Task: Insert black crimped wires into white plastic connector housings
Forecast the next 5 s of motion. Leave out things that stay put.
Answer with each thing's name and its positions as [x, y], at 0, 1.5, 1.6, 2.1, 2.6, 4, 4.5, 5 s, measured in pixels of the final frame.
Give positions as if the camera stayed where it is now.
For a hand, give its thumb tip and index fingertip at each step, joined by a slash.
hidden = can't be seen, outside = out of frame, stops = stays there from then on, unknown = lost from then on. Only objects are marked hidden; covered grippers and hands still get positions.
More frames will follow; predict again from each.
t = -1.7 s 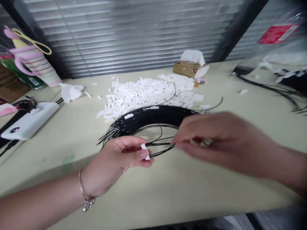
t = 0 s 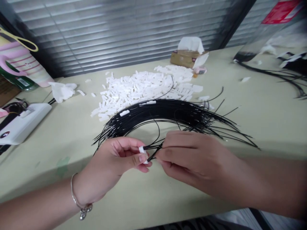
right hand: [163, 156]/[165, 171] [155, 96]/[155, 99] [156, 93]/[156, 96] [158, 101]/[152, 102] [155, 104]/[155, 107] [162, 147]/[161, 157] [155, 154]/[157, 164] [117, 114]/[118, 118]

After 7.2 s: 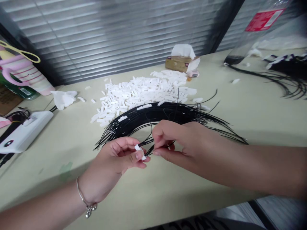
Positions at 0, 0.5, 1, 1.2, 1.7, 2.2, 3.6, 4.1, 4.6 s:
white connector housing with black wires: [140, 152] [141, 154] [142, 154] [135, 139] hidden hidden hidden hidden hidden
left hand: [149, 152]/[143, 145] [150, 154]/[143, 148] [153, 156]/[146, 151] [146, 141]/[139, 135] unknown
right hand: [160, 149]/[161, 149] [161, 150]/[161, 151] [157, 152]/[156, 161] [154, 152]/[150, 146] [186, 33]/[173, 18] unknown

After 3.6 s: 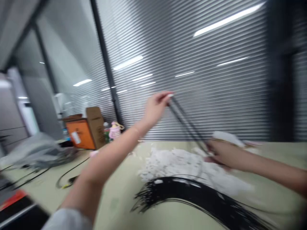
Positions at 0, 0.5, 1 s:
white connector housing with black wires: [170, 96] [182, 98] [197, 100]

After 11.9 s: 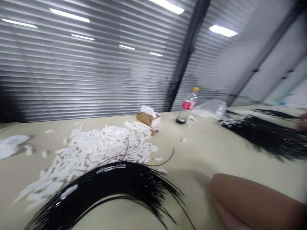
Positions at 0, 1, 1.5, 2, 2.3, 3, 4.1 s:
empty white connector housing: hidden hidden hidden hidden hidden [152, 152] outside

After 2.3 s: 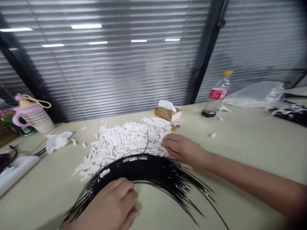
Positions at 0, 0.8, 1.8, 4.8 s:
empty white connector housing: hidden [175, 147] [117, 213] hidden
left hand: [135, 208]/[139, 203] [149, 229]/[159, 201] [129, 220]/[117, 215] unknown
right hand: [165, 147]/[162, 149] [177, 149]/[178, 149] [126, 188]/[130, 196] [102, 185]/[107, 186]

